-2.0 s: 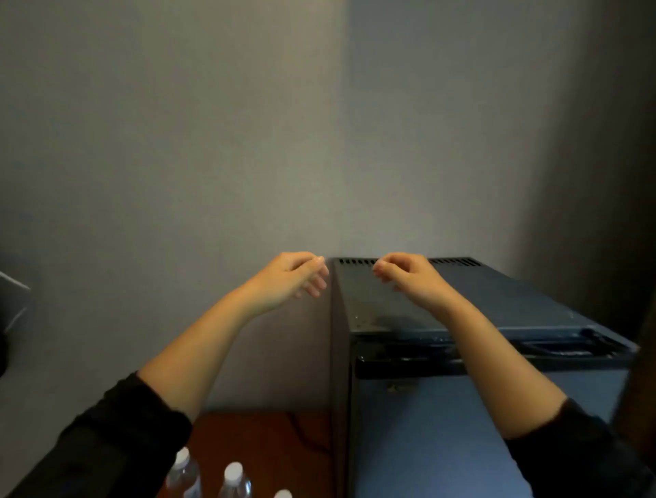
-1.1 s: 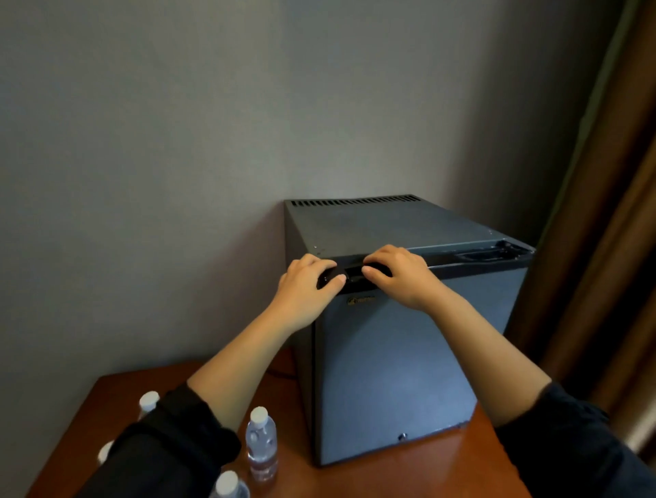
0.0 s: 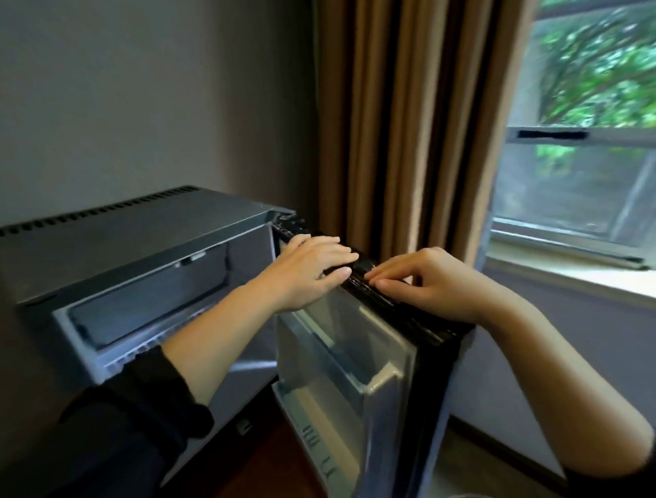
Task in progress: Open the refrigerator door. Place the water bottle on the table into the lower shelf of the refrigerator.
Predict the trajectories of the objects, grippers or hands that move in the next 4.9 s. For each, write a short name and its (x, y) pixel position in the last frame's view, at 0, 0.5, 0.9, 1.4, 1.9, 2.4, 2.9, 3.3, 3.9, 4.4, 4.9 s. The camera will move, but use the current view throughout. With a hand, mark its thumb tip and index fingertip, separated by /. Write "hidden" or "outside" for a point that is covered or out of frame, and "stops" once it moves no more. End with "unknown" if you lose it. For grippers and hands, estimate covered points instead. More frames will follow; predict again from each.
mini fridge door: (354, 375) (382, 327) (380, 315) (381, 309) (317, 306) stops
clear water bottle with red and white label: outside outside outside outside outside outside outside outside outside (242, 480) (216, 414)
left hand: (349, 266)/(361, 251) (403, 234)/(403, 224) (403, 224)/(402, 212) (359, 210)/(356, 197) (197, 293)/(195, 282) (65, 485)/(25, 477) outside outside outside (264, 473)/(242, 464) (230, 415)/(206, 408)
right hand: (374, 283)/(364, 285) (431, 245)/(432, 246) (434, 225)/(433, 228) (381, 216)/(381, 201) (222, 279)/(211, 274) (106, 443)/(88, 443) outside outside outside (243, 485)/(219, 465) (210, 421)/(198, 394)

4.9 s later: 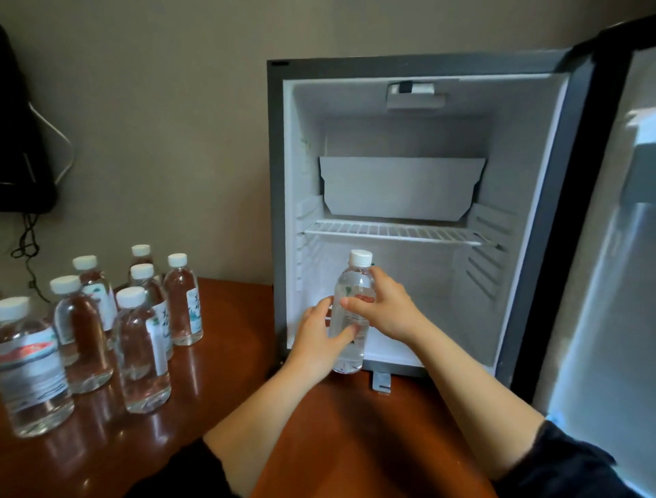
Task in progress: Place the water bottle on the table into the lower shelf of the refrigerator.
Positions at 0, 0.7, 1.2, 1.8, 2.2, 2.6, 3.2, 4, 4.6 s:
clear water bottle with red and white label: (353, 312) (338, 268) (334, 261) stops
clear water bottle with red and white label: (141, 351) (141, 351) (141, 351) (141, 351) (141, 351) (141, 351) (142, 350) (270, 329) (343, 303)
left hand: (362, 323)/(348, 298) (342, 294)/(323, 272) (338, 289)/(321, 267) (333, 316)/(330, 299) (252, 369)/(257, 343) (134, 405)/(134, 375) (163, 378)/(144, 350) (289, 364)/(267, 335) (355, 324)/(333, 299)
right hand: (338, 299)/(349, 272) (327, 265)/(344, 243) (324, 257)/(342, 247) (327, 291)/(331, 291) (256, 328)/(258, 328) (143, 329)/(153, 295) (116, 311)/(123, 300) (245, 310)/(263, 293) (326, 281)/(341, 267)

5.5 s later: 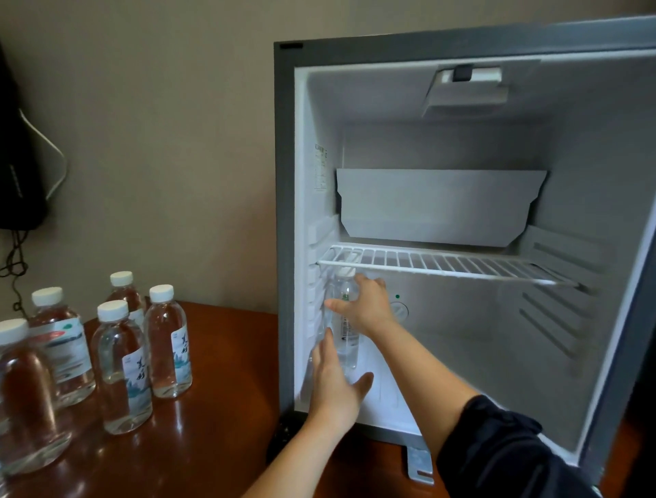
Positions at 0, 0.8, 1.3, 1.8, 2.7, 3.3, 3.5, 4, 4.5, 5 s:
clear water bottle with red and white label: outside outside outside outside outside (219, 410) (306, 401) (424, 366) (416, 352) (401, 323)
left hand: (368, 366)/(328, 319) (347, 382)/(329, 347) (163, 451)/(159, 392) outside outside (227, 469)/(216, 412) (321, 455)/(311, 393) (425, 392)/(410, 344) (422, 389)/(395, 337) (409, 361)/(378, 318)
right hand: (326, 299)/(354, 273) (331, 326)/(353, 304) (210, 397)/(220, 389) outside/(10, 405) outside (196, 402)/(191, 357) (291, 405)/(287, 342) (411, 356)/(423, 312) (404, 341)/(417, 308) (383, 312)/(405, 281)

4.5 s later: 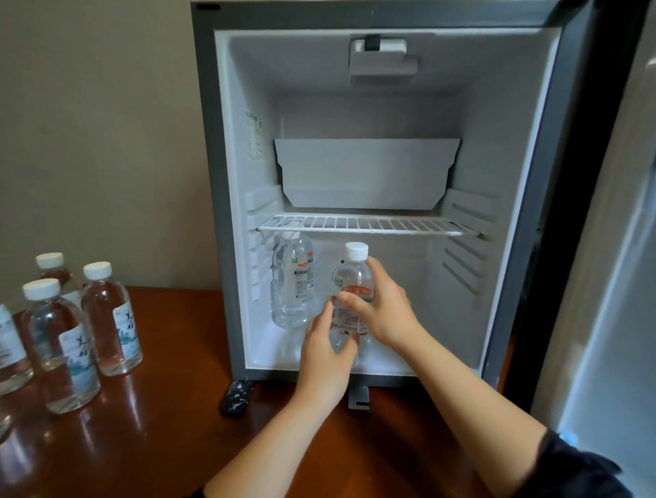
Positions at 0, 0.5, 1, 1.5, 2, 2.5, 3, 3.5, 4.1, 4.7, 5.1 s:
clear water bottle with red and white label: (353, 303) (341, 282) (330, 269) stops
clear water bottle with white cap: outside outside outside outside outside outside outside outside outside (211, 363) (316, 313)
left hand: (355, 332)/(333, 291) (348, 313)/(320, 278) (342, 302)/(315, 275) (336, 309)/(316, 281) (265, 339)/(266, 328) (21, 384)/(27, 363) outside outside outside (227, 395)/(221, 350) (319, 324)/(307, 296)
right hand: (339, 293)/(350, 264) (324, 272)/(343, 244) (318, 255)/(339, 235) (325, 267)/(349, 248) (284, 301)/(282, 304) (79, 364)/(89, 359) outside outside outside (181, 357)/(196, 313) (296, 300)/(313, 265)

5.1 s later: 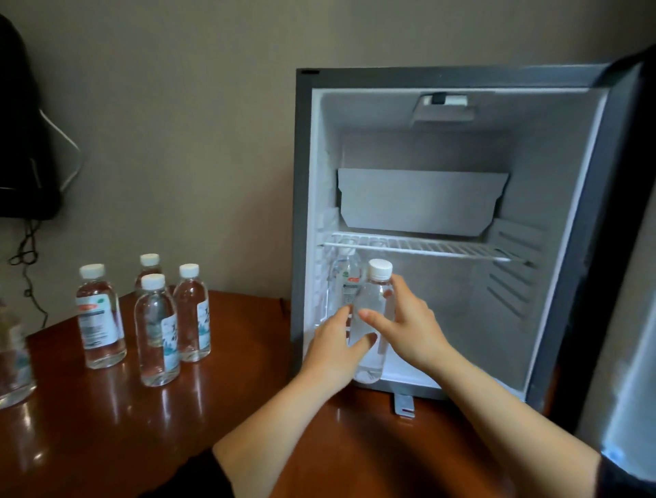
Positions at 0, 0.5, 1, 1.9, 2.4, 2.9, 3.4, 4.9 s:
clear water bottle with white cap: (372, 321) (382, 313) (373, 288) stops
clear water bottle with blue and white label: (157, 331) (157, 331) (157, 331) (157, 331) (157, 331) (157, 331) (152, 330) (364, 331)
left hand: (376, 331)/(365, 306) (387, 335)/(366, 302) (384, 323)/(361, 293) (357, 332)/(357, 318) (233, 361)/(239, 348) (145, 357)/(142, 338) (162, 344)/(155, 322) (383, 353)/(364, 329)
right hand: (359, 307)/(373, 279) (370, 298)/(387, 280) (362, 281)/(380, 264) (367, 301)/(374, 307) (259, 338)/(263, 340) (154, 316)/(161, 298) (136, 286)/(156, 278) (345, 314)/(361, 282)

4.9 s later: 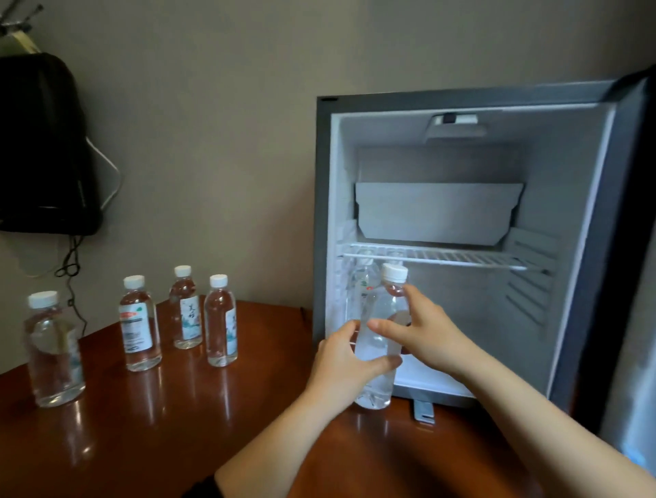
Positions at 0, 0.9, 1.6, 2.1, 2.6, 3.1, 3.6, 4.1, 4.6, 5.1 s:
clear water bottle with blue and white label: (382, 337) (435, 320) (418, 297) stops
clear water bottle with blue and white label: (220, 320) (220, 320) (220, 320) (220, 320) (220, 320) (220, 320) (220, 320) (219, 321) (215, 331) (262, 349)
left hand: (401, 358)/(382, 335) (447, 351)/(417, 314) (438, 338)/(410, 308) (437, 341)/(414, 310) (403, 338)/(393, 318) (281, 352)/(282, 341) (192, 350)/(194, 338) (197, 333)/(194, 318) (216, 353)/(217, 330) (272, 378)/(261, 355)
right hand: (365, 321)/(379, 290) (423, 309)/(438, 288) (410, 288)/(422, 274) (408, 291)/(426, 276) (410, 310)/(414, 314) (299, 338)/(306, 343) (211, 312)/(222, 302) (207, 286)/(221, 279) (203, 284)/(214, 276) (249, 293)/(254, 283)

